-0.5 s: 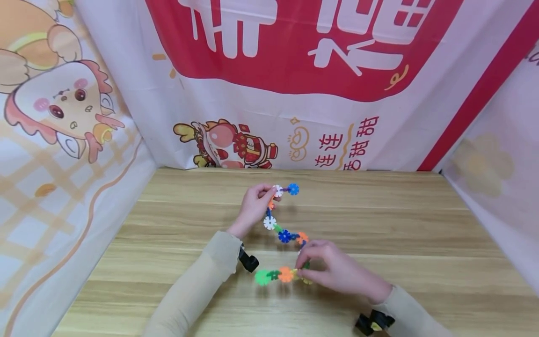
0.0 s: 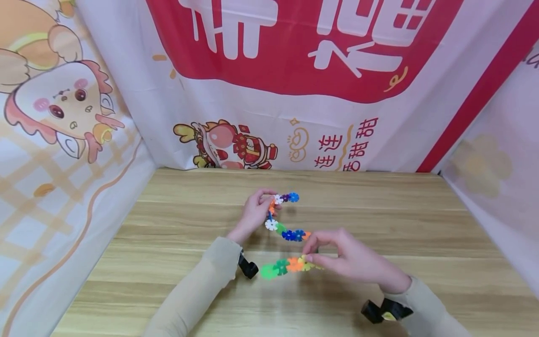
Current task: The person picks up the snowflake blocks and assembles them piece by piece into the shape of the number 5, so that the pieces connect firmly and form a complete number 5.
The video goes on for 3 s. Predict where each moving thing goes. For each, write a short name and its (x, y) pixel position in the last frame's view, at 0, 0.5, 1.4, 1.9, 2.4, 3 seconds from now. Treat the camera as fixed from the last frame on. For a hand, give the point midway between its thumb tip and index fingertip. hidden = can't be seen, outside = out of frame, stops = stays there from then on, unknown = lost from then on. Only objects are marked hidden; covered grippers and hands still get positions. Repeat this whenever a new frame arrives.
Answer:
colorful snowflake block number 5: (289, 235) (292, 233) (303, 219) (306, 214) (298, 209) (296, 208)
left hand: (271, 194) (277, 203) (281, 226) (281, 223) (283, 189) (278, 180)
right hand: (301, 257) (302, 234) (317, 180) (316, 177) (306, 179) (301, 198)

